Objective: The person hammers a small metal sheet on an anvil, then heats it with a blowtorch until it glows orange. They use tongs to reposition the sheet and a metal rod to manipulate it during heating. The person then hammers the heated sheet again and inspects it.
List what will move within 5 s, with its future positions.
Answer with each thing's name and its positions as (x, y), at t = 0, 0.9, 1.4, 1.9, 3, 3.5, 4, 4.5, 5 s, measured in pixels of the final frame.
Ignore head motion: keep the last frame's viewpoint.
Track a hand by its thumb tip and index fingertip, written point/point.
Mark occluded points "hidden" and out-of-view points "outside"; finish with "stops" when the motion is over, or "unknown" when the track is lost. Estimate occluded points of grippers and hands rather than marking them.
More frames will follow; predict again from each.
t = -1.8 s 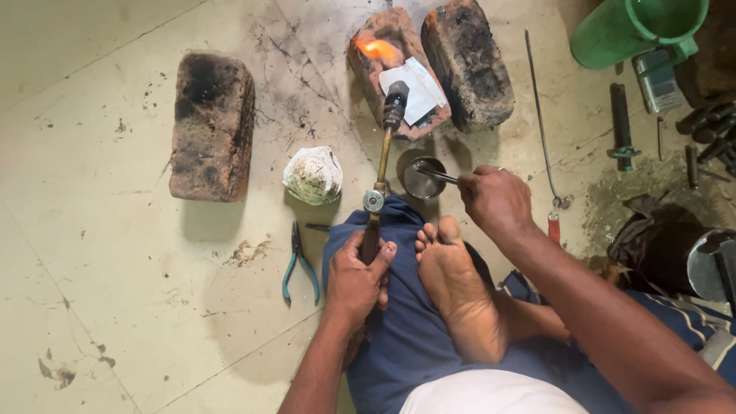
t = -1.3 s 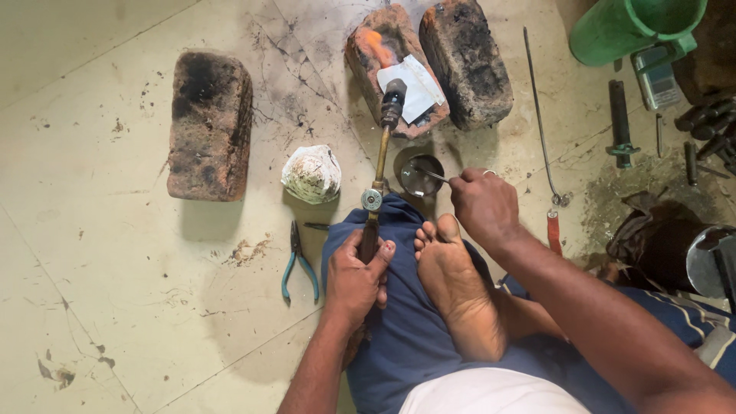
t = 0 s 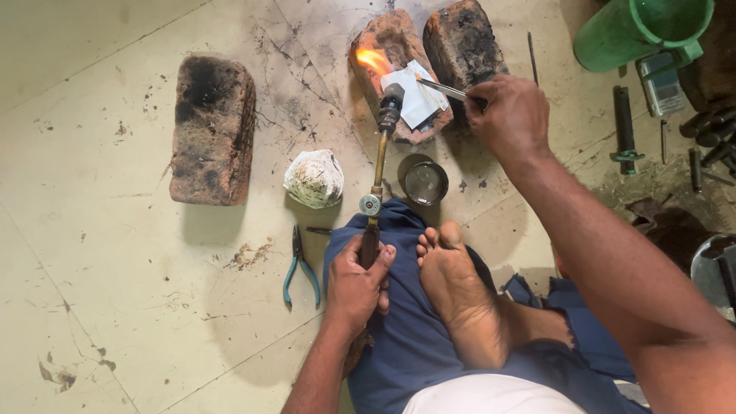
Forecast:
brass blowtorch: (371, 204) (370, 204) (371, 203) (372, 202) (370, 202) (370, 201) (372, 202) (408, 195) (423, 195)
steel tweezers: (452, 93) (450, 90) (462, 106) (472, 116) (456, 96) (457, 105) (495, 104) (564, 233) (564, 233)
left hand: (393, 247)/(387, 257) (393, 247)/(386, 258) (392, 247)/(385, 258) (394, 247)/(386, 258) (392, 246)/(384, 256) (391, 246)/(384, 256) (390, 248)/(383, 258) (410, 254)/(391, 253) (425, 264)/(410, 250)
right hand: (473, 104)/(470, 93) (474, 99)/(468, 88) (487, 120)/(482, 108) (493, 131)/(488, 119) (477, 109)/(477, 96) (479, 115)/(477, 102) (504, 130)/(509, 115) (465, 222)/(464, 184) (410, 186)/(410, 178)

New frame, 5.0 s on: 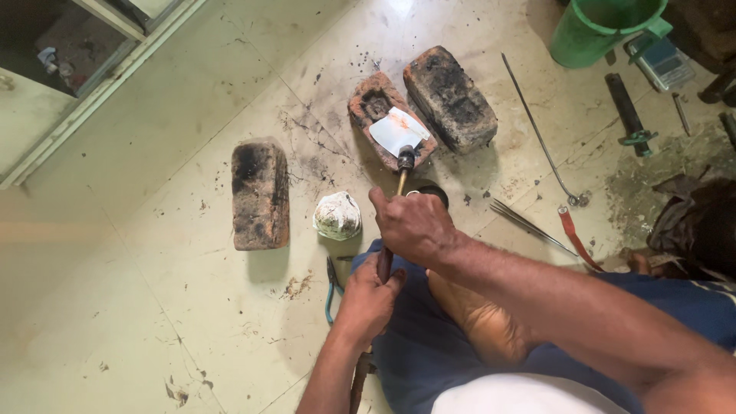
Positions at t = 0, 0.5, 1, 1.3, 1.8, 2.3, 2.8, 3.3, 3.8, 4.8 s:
brass blowtorch: (394, 212) (396, 208) (396, 209) (396, 209) (389, 210) (397, 217) (388, 218) (363, 203) (368, 216) (364, 224)
long thin metal rod: (534, 129) (534, 129) (534, 129) (534, 129) (534, 129) (534, 129) (534, 129) (527, 119) (531, 123) (462, 111)
left hand: (401, 269)/(396, 260) (400, 272)/(391, 262) (402, 270)/(393, 265) (400, 270)/(392, 264) (396, 268)/(384, 261) (399, 271)/(385, 262) (394, 269)/(381, 262) (378, 253)/(369, 257) (377, 265)/(366, 255) (370, 277)/(361, 269)
right hand: (381, 207)/(382, 200) (387, 211)/(384, 203) (382, 213)/(383, 206) (380, 217)/(383, 211) (365, 219)/(373, 199) (387, 237)/(395, 200) (478, 192)/(481, 175) (551, 174)/(553, 155) (563, 156)/(573, 155) (527, 116)/(499, 115)

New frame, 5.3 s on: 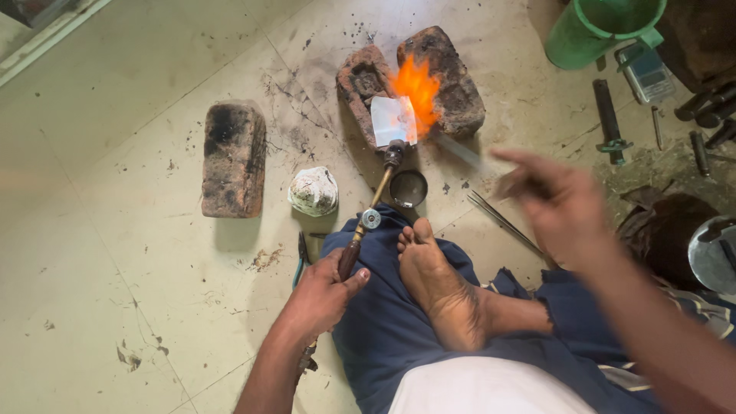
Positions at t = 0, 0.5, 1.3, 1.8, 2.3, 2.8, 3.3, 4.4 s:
long thin metal rod: (474, 159) (313, 107) (482, 186) (513, 163) (486, 147) stops
right hand: (508, 184)/(488, 148) (372, 236)/(372, 204) (498, 215)/(494, 198) (590, 209)/(584, 195) (549, 178)/(532, 162) (549, 186)/(535, 166) (554, 183)/(542, 168) (553, 186)/(543, 167)

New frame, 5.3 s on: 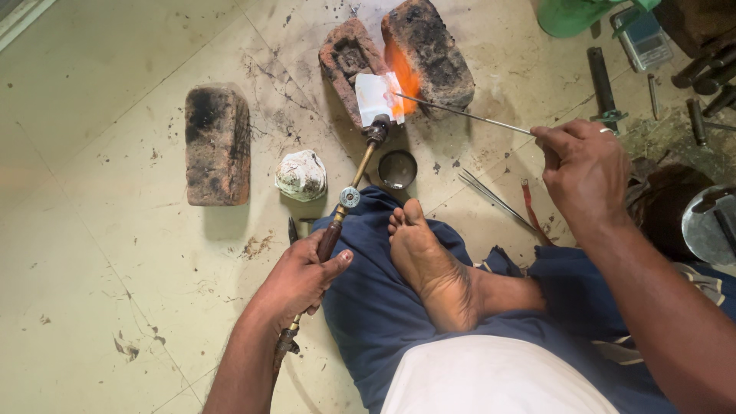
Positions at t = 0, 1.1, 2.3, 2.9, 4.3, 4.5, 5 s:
long thin metal rod: (477, 117) (479, 119) hidden (264, 132) (466, 120) (468, 122) (470, 128)
right hand: (548, 146)/(538, 135) (551, 154)/(542, 138) (486, 196)/(460, 178) (358, 228)/(357, 197) (528, 161)/(510, 144) (532, 165)/(513, 145) (533, 178)/(518, 150)

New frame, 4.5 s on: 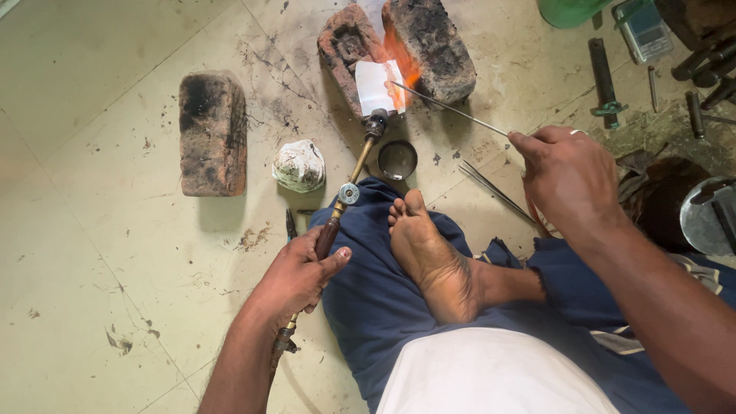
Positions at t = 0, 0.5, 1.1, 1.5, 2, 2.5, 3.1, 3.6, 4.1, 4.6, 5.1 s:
long thin metal rod: (467, 116) (469, 122) (470, 124) (471, 130) (473, 122) (384, 129) (246, 139) (252, 143) (254, 141) (501, 138) (486, 129)
right hand: (531, 160)/(512, 140) (531, 174)/(517, 145) (531, 177)/(518, 149) (536, 176)/(521, 153) (539, 166)/(527, 146) (401, 212)/(393, 186) (353, 210)/(348, 194) (358, 213)/(347, 194) (362, 219)/(358, 182) (554, 182)/(554, 166) (556, 172)/(551, 163)

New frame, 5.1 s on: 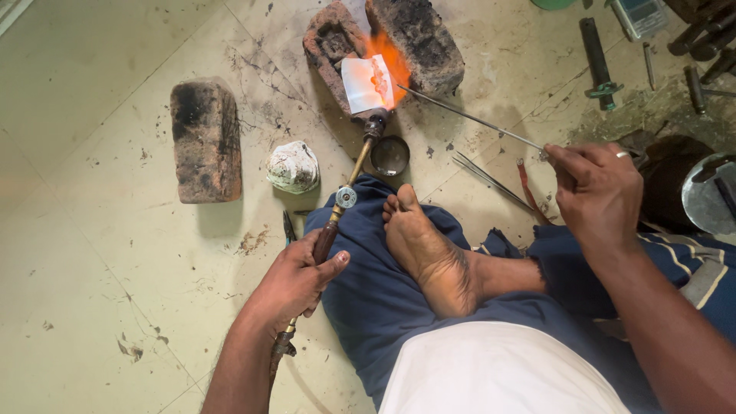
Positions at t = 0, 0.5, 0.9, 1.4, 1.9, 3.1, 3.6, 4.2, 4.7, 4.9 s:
brass blowtorch: (346, 197) (341, 195) (324, 180) (334, 195) (340, 192) (339, 190) (337, 189) (335, 188) stops
long thin metal rod: (483, 122) (472, 116) (475, 109) (471, 114) (468, 120) (464, 118) stops
left hand: (349, 254)/(334, 263) (346, 253)/(338, 254) (335, 240)/(329, 234) (340, 254)/(335, 250) (345, 249)/(333, 256) (345, 248)/(332, 256) (343, 247)/(333, 253) stops
right hand: (557, 162)/(551, 153) (555, 156)/(543, 144) (555, 149)/(546, 139) (551, 151)/(540, 142) (542, 153)/(534, 144) (542, 154)/(534, 145) (541, 152)/(531, 145) (538, 148)/(529, 137) stops

